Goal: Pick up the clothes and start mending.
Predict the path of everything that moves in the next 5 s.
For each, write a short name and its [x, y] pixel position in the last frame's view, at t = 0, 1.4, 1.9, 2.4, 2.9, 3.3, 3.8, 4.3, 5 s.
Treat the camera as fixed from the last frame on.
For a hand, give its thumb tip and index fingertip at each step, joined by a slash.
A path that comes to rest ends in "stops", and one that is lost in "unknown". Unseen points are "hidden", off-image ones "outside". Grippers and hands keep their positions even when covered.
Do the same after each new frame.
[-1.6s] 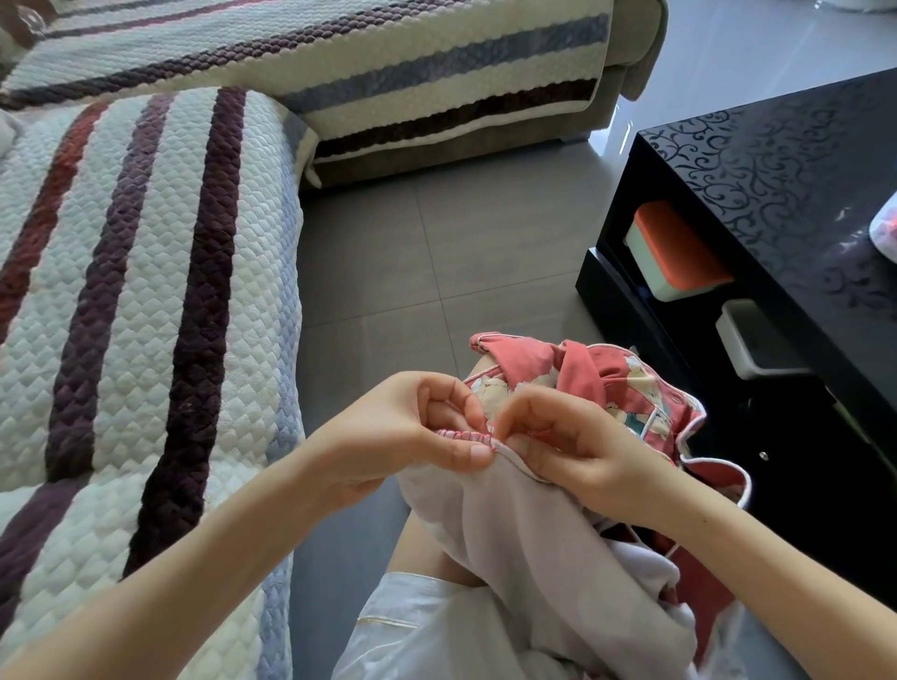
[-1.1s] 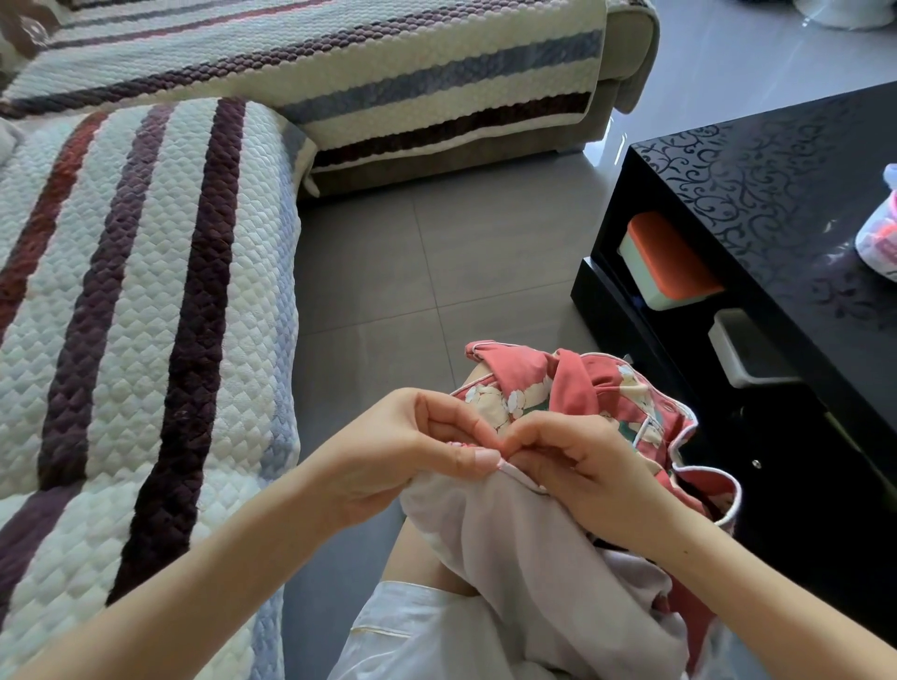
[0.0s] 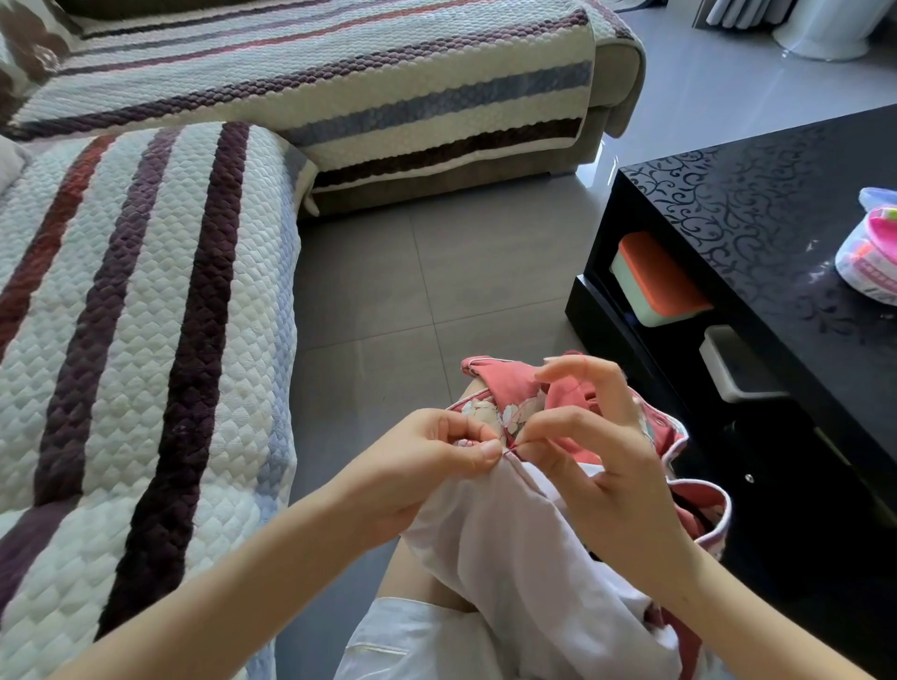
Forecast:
red floral garment with white fabric: [568, 519] [559, 511] [554, 504] [552, 491] [552, 491] [552, 491] [552, 491] [552, 491] [578, 502]
needle with red thread: [510, 446] [585, 370] [554, 381] [550, 361] [540, 339] [544, 346] [546, 360] [548, 330] [591, 277]
left hand: [505, 458]/[504, 463] [494, 394]/[493, 380] [495, 393]/[495, 381] [531, 378]/[538, 363] [542, 355]/[540, 361] [544, 349]/[528, 343] [558, 315]/[526, 333] [563, 344]/[547, 347] [552, 445]/[536, 442]
right hand: [525, 424]/[515, 436] [568, 372]/[578, 396] [512, 395]/[523, 416] [553, 353]/[564, 371] [535, 337]/[544, 357] [544, 342]/[554, 370] [552, 359]/[546, 372] [547, 329]/[540, 331] [586, 290]/[594, 296]

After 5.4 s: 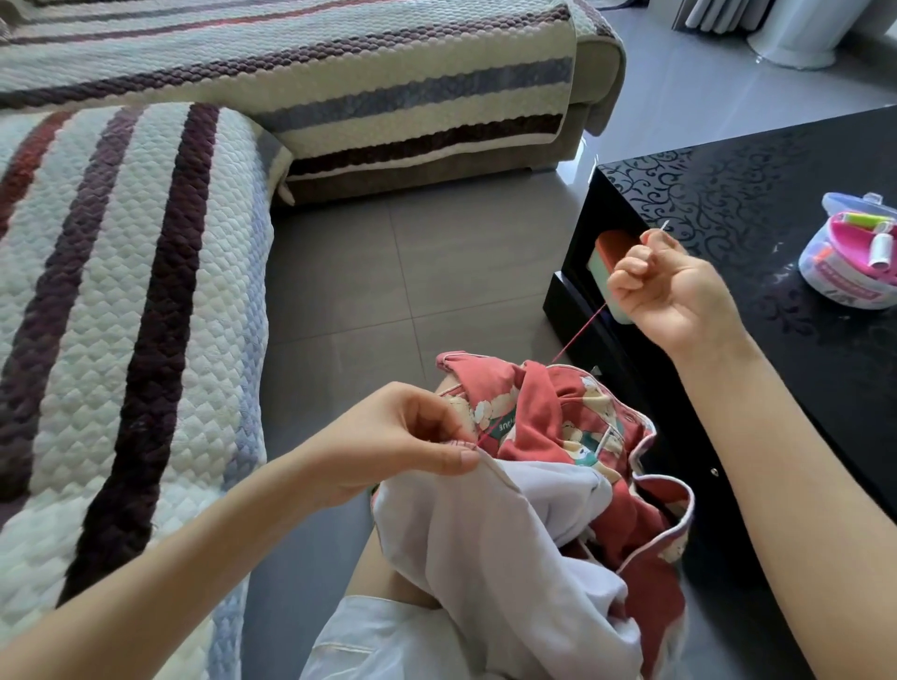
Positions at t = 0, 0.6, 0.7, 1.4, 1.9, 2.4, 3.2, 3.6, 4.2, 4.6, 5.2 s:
red floral garment with white fabric: [533, 505] [523, 512] [522, 514] [517, 518] [515, 509] [521, 507] [521, 514] [508, 503] [491, 482] stops
needle with red thread: [662, 229] [487, 434] [491, 422] [491, 401] [510, 371] [557, 266] [578, 346] [473, 416] [445, 424] [442, 411] [432, 413]
left hand: [479, 467]/[474, 464] [473, 484]/[472, 478] [473, 486]/[472, 481] [456, 497]/[463, 476] [450, 453]/[462, 438] [474, 426]/[476, 431] [411, 450]/[435, 447] [429, 403]/[420, 422] [434, 376]/[435, 407] [437, 375]/[436, 405] [447, 383]/[440, 413]
right hand: [633, 244]/[643, 242] [479, 444]/[492, 457] [489, 428]/[498, 443] [486, 399]/[486, 420] [510, 375]/[508, 389] [567, 295]/[529, 301] [574, 365]/[550, 365] [481, 416]/[478, 423] [454, 423]/[450, 424] [453, 409]/[448, 413] [436, 419]/[437, 421]

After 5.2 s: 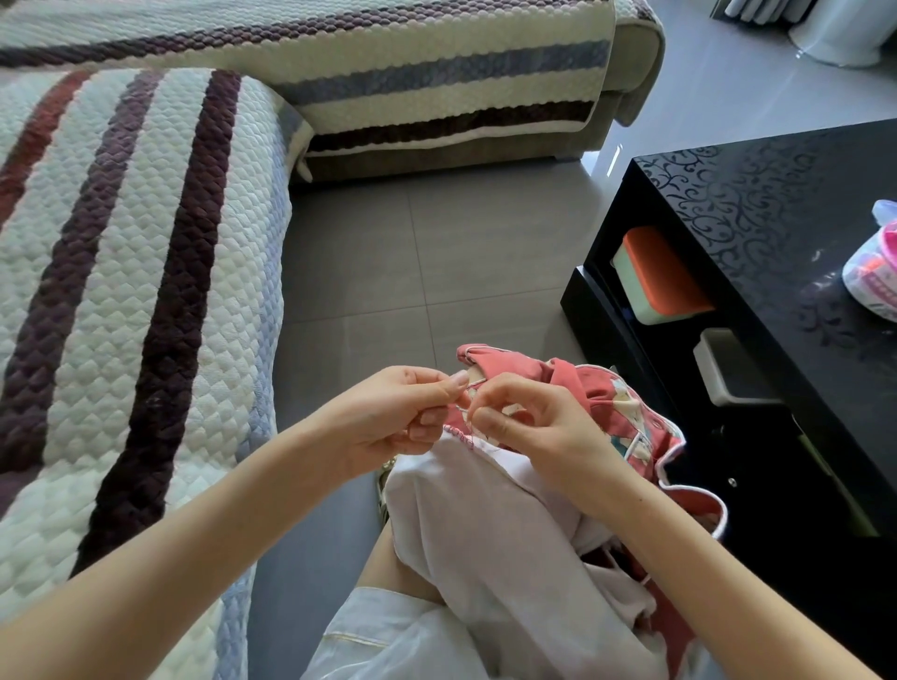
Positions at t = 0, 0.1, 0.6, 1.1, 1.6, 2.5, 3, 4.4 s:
red floral garment with white fabric: [535, 498] [536, 498] [536, 504] [540, 519] [538, 528] [541, 534] [543, 535] [532, 539]
needle with red thread: [464, 411] [484, 404] [510, 413] [541, 401] [548, 388] [611, 399] [638, 393] [506, 480]
left hand: [480, 381]/[471, 411] [489, 406]/[482, 422] [498, 438]/[490, 457] [510, 475]/[502, 478] [504, 484]/[490, 492] [484, 495]/[475, 496] [491, 503]/[481, 517] [482, 507]/[482, 506]
right hand: [467, 418]/[469, 420] [480, 407]/[483, 415] [518, 422]/[504, 427] [542, 414]/[526, 408] [535, 385]/[529, 388] [619, 424]/[559, 397] [645, 409]/[600, 394] [494, 515]/[499, 531]

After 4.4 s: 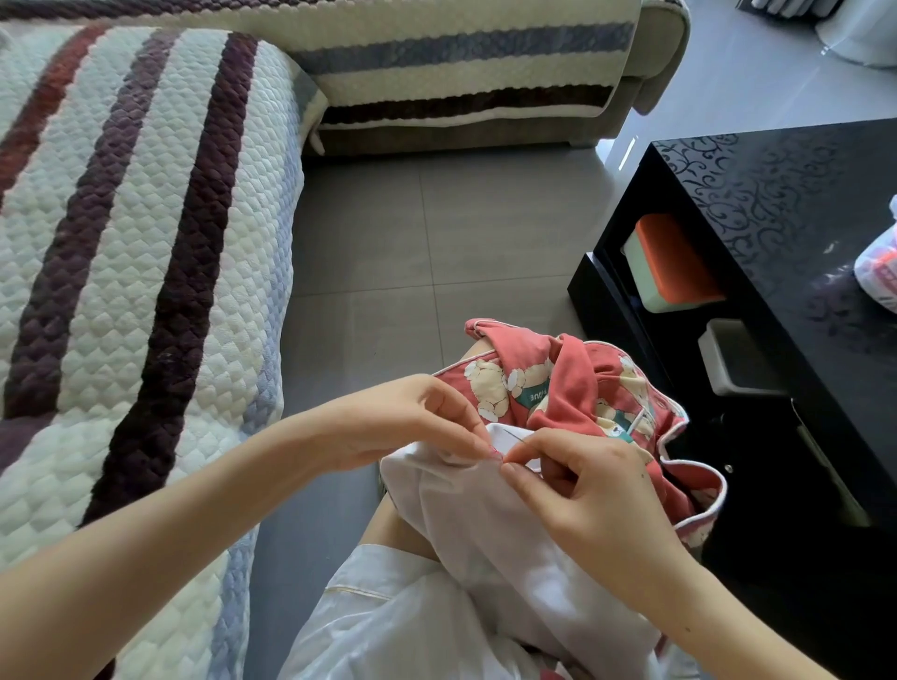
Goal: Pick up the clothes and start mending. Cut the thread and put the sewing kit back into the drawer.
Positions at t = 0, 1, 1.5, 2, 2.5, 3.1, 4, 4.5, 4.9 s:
red floral garment with white fabric: [540, 491] [542, 494] [543, 494] [543, 493] [538, 493] [580, 488] stops
needle with red thread: [516, 437] hidden hidden hidden [562, 436] [701, 344] outside outside outside
left hand: [491, 462]/[490, 462] [485, 466]/[488, 470] [501, 476]/[496, 476] [491, 470]/[501, 470] [508, 463]/[514, 463] [700, 366]/[705, 364] outside outside outside
right hand: [502, 469]/[507, 484] [549, 489]/[549, 491] [536, 487]/[534, 491] [558, 512]/[566, 506] [547, 462]/[568, 461] [689, 367]/[713, 398] outside outside [894, 422]/outside

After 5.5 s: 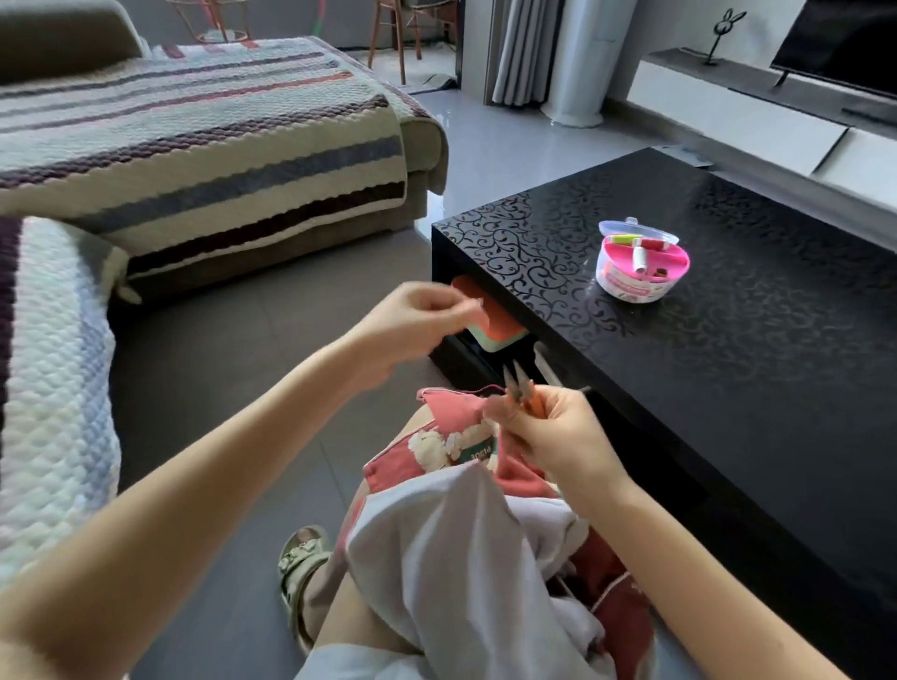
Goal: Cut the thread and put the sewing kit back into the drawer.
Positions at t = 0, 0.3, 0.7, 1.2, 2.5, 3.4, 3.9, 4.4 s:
red floral garment with white fabric: [484, 533] [492, 536] [495, 533] [497, 532] [503, 531] stops
needle with red thread: [474, 301] [480, 400] [485, 392] [474, 377] [482, 391] [486, 400] [485, 401] [477, 430]
orange thread snips: [526, 395] [523, 373] [535, 361] [542, 440] [531, 429] [516, 443] [514, 445] [535, 401]
left hand: [482, 304]/[484, 323] [490, 426]/[492, 425] [503, 421]/[505, 428] [490, 403]/[494, 414] [506, 414]/[500, 424] [499, 415]/[498, 434] [496, 418]/[494, 435] [493, 436]/[484, 457]
right hand: [481, 397]/[500, 428] [483, 378]/[496, 406] [494, 363]/[500, 377] [509, 438]/[519, 453] [504, 421]/[512, 440] [511, 436]/[532, 460] [506, 437]/[525, 466] [508, 404]/[502, 409]

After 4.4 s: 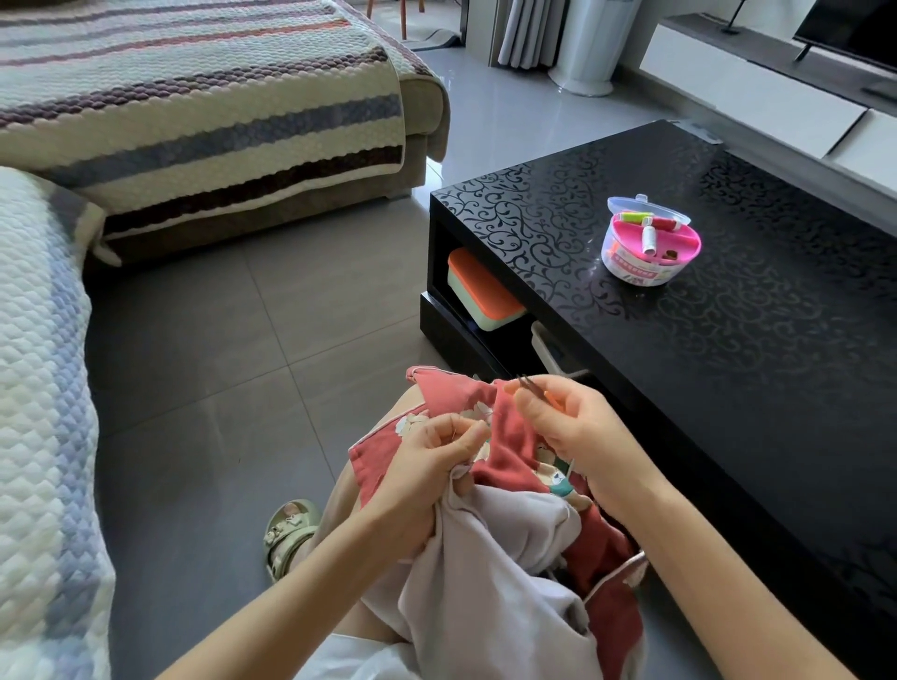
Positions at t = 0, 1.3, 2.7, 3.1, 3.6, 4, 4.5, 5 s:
red floral garment with white fabric: [502, 519] [501, 410] hidden hidden hidden hidden hidden hidden
needle with red thread: [474, 418] [619, 205] [653, 226] [653, 225] [654, 226] hidden hidden hidden
orange thread snips: [540, 393] [641, 243] [702, 222] [697, 227] [689, 227] [713, 246] [679, 259] [702, 235]
left hand: [491, 425]/[480, 446] [633, 205]/[632, 213] [652, 220]/[656, 219] [645, 228]/[659, 226] [650, 227]/[659, 222] [615, 200]/[608, 207] [613, 262]/[605, 263] [651, 193]/[684, 198]
right hand: [508, 392]/[501, 396] [609, 229]/[604, 248] [699, 219]/[692, 226] [687, 232]/[685, 236] [680, 226]/[676, 230] [692, 241]/[687, 238] [662, 249]/[664, 255] [680, 234]/[684, 251]

